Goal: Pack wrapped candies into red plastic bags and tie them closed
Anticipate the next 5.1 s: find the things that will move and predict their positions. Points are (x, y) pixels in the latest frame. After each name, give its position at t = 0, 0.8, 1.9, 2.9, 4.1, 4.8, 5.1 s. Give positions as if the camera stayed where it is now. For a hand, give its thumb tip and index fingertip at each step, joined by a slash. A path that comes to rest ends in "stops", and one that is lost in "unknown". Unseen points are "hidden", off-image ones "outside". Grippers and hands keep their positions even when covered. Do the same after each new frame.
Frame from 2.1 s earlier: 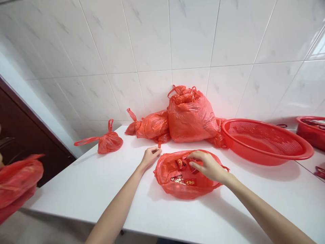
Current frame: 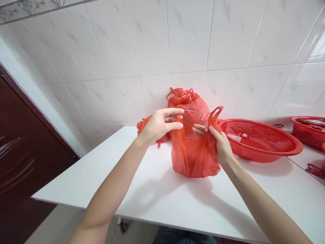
red plastic bag: (196, 153) (196, 165) (194, 163) (176, 156) (128, 160) (97, 162) (89, 162)
left hand: (186, 126)/(185, 113) (197, 125)/(198, 124) (185, 132)/(188, 136) (166, 135)/(162, 139) (124, 137)/(124, 139) unknown
right hand: (207, 126)/(205, 132) (184, 140)/(195, 145) (186, 135)/(185, 143) (188, 148)/(182, 150) (188, 152)/(181, 145) (194, 186)/(185, 189) (193, 186)/(185, 189)

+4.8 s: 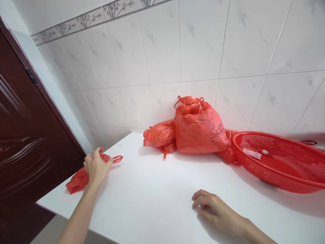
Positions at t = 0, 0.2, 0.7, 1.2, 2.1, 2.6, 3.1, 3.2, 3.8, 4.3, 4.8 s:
red plastic bag: (101, 172) (93, 171) stops
red plastic bag: hidden hidden hidden (195, 104) (194, 73) (216, 185) (212, 190) (213, 184) (215, 183) (208, 183) (213, 183)
right hand: (204, 214)/(193, 215) (203, 213)/(193, 215) (202, 215)/(191, 214) (201, 210)/(192, 213) (196, 203)/(191, 199) unknown

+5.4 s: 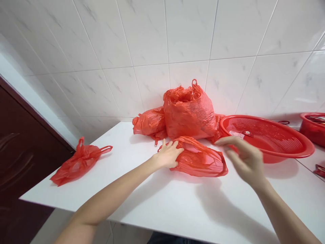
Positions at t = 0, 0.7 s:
red plastic bag: (198, 159) (187, 162)
left hand: (174, 163)/(183, 152) (164, 155)/(168, 158)
right hand: (223, 145)/(216, 145) (198, 171)/(194, 163)

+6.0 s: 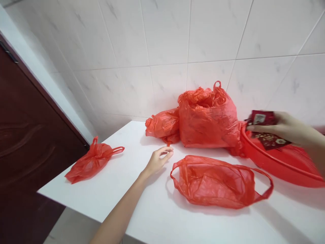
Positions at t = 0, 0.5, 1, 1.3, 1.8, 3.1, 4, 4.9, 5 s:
red plastic bag: (214, 182) (198, 178) (198, 178) (199, 177) (201, 175) (203, 177) (203, 178) (204, 176) (207, 170)
bunch of dark red candy packets: (267, 129) (195, 180) (193, 185) (194, 186) (208, 179) (208, 179) (208, 179) (206, 181) hidden
pink candy packet: hidden hidden (189, 178) (190, 178) (194, 178) (206, 183) (207, 174) hidden hidden
left hand: (172, 152)/(173, 152) (182, 166)/(182, 151) (181, 167)/(181, 151) (175, 168)/(180, 150) (199, 187)/(199, 175) (207, 181)/(193, 186) (191, 161)/(189, 165) (167, 160)/(172, 156) (168, 137)/(168, 129)
right hand: (243, 128)/(248, 125) (211, 175)/(188, 156) (190, 165)/(187, 157) (203, 179)/(199, 178) (207, 190)/(203, 187) (213, 183)/(216, 190) (212, 178)/(210, 180) (247, 174)/(240, 171) (273, 148)/(269, 145)

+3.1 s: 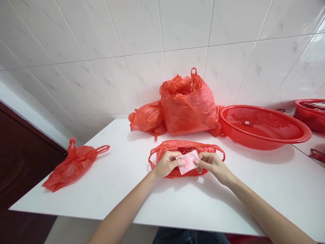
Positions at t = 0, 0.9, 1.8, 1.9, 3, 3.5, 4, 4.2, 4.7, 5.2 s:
red plastic bag: (186, 157) (186, 159) (186, 157) (186, 150) (195, 183) (197, 177) (207, 188) (204, 188) stops
bunch of dark red candy packets: (186, 150) (186, 150) (184, 157) hidden hidden hidden hidden hidden hidden hidden
pink candy packet: (188, 162) (191, 155) hidden hidden hidden hidden hidden hidden hidden hidden
left hand: (189, 160)/(179, 167) (174, 146)/(174, 151) (151, 149)/(155, 144) (146, 124)/(146, 118) (214, 135)/(215, 124) (207, 121)/(212, 113) (206, 126)/(219, 112) (206, 123)/(216, 112) (196, 150)/(199, 151) (192, 138)/(193, 130)
right hand: (194, 160)/(198, 167) (194, 157)/(194, 160) (220, 147)/(215, 146) (234, 120)/(232, 119) (207, 154)/(195, 148) (206, 136)/(196, 140) (202, 140)/(200, 137) (199, 141)/(213, 150) (196, 133)/(194, 144) (196, 141)/(196, 147)

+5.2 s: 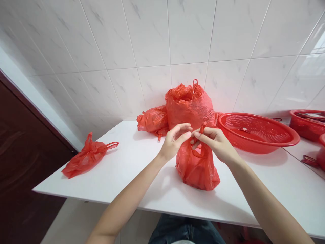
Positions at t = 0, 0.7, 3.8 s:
red plastic bag: (198, 165) (192, 159) (117, 129)
left hand: (191, 134)/(192, 129) (189, 127)/(189, 131) (184, 107)/(183, 111)
right hand: (193, 134)/(194, 141) (197, 138)/(187, 128) (214, 173)/(209, 167)

